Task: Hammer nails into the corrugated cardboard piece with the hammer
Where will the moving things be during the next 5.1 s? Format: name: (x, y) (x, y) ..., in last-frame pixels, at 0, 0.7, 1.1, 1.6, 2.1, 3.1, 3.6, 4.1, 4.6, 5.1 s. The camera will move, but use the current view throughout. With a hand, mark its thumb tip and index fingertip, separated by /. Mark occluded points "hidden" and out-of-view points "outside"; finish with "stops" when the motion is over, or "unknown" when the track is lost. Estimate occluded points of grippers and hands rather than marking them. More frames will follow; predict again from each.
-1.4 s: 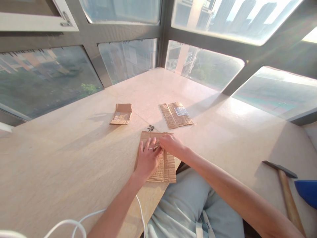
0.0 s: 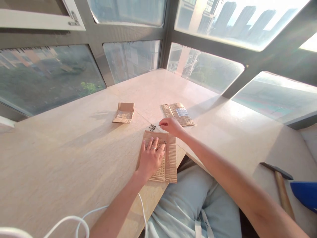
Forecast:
small black nail: hidden hidden hidden hidden (165, 143) (167, 141) (166, 142) (166, 136) (159, 127) hidden
right hand: (162, 126)/(159, 126) (165, 143)/(168, 145) (166, 142)/(165, 143) (167, 143)/(168, 143) (165, 140)/(168, 143) (169, 143)/(168, 144) (167, 142)/(168, 145) (169, 137)/(169, 139) (161, 126)/(158, 127) (166, 126)/(162, 127)

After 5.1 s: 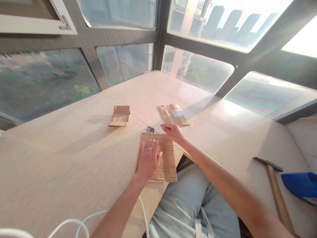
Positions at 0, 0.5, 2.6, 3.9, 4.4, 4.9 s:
blue plastic basket: (301, 186) (301, 186) outside (243, 155) stops
left hand: (160, 152)/(159, 144) (160, 150)/(161, 150) (308, 164)/(297, 169) (234, 138)/(222, 139) (235, 144)/(225, 139) (174, 169)/(170, 156)
right hand: (163, 127)/(159, 128) (212, 181)/(206, 178) (189, 200)/(191, 207) (191, 203)/(189, 204) (193, 203)/(190, 206) (196, 202)/(196, 212)

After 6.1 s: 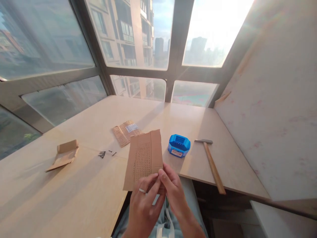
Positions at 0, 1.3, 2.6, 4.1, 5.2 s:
large perforated cardboard piece: (145, 159) (181, 153) (182, 150) (181, 149) (181, 148)
left hand: (162, 189)/(164, 179) (178, 146)/(178, 140) (165, 140)/(163, 135) (172, 140)/(174, 139) (169, 145)/(169, 139)
right hand: (160, 171)/(154, 161) (183, 145)/(179, 144) (184, 143)/(181, 139) (178, 146)/(178, 140) (184, 145)/(183, 141)

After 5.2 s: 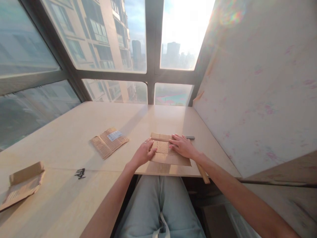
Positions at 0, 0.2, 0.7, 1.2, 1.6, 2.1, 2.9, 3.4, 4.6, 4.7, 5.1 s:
large perforated cardboard piece: (167, 149) (167, 149) (170, 154) (168, 157) (167, 158) (167, 157) (166, 158) (168, 158) stops
left hand: (156, 148)/(156, 142) (152, 148)/(146, 141) (150, 145)/(146, 143) (154, 145)/(152, 141) (153, 144)/(154, 139) (162, 148)/(165, 148) (162, 141)/(157, 133) (157, 146)/(149, 135) (160, 148)/(163, 145) (161, 148)/(163, 145) (148, 151)/(149, 148)
right hand: (170, 146)/(169, 142) (170, 143)/(168, 140) (179, 146)/(177, 139) (181, 149)/(180, 143) (167, 150)/(165, 145) (167, 150)/(165, 145) (175, 147)/(179, 139) (172, 142)/(170, 136) (162, 148)/(163, 147) (163, 148)/(163, 146) (164, 145)/(163, 144)

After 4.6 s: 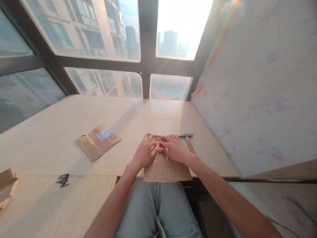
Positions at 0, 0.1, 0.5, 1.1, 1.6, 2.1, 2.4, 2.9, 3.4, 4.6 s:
left hand: (156, 148)/(159, 145) (157, 148)/(159, 145) (142, 154)/(143, 149) (78, 197)/(80, 190) (66, 191)/(60, 186) (64, 190)/(62, 185) (67, 185)/(67, 182) (65, 186)/(64, 181) (153, 155)/(149, 155) (147, 167)/(148, 168)
right hand: (159, 149)/(159, 147) (160, 148)/(160, 146) (161, 145)/(160, 144) (163, 146)/(161, 141) (163, 146)/(161, 139) (163, 144)/(161, 140) (162, 145)/(161, 141) (161, 147)/(159, 139) (168, 141)/(168, 130) (183, 151)/(183, 148)

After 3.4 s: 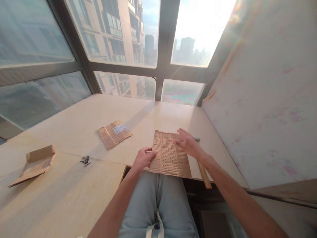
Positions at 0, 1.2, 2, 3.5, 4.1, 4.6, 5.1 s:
large perforated cardboard piece: (169, 153) (169, 151) (166, 148) (166, 149) (160, 151) (158, 146) (157, 147)
left hand: (160, 150)/(156, 151) (153, 159)/(153, 161) (151, 155)/(150, 154) (148, 155)/(147, 154) (143, 165)/(140, 161) (140, 153)/(138, 152) (137, 155)/(134, 152)
right hand: (174, 140)/(175, 130) (187, 151)/(188, 148) (174, 144)/(172, 139) (187, 146)/(185, 146) (183, 154)/(181, 150) (176, 155)/(177, 150) (171, 144)/(170, 139)

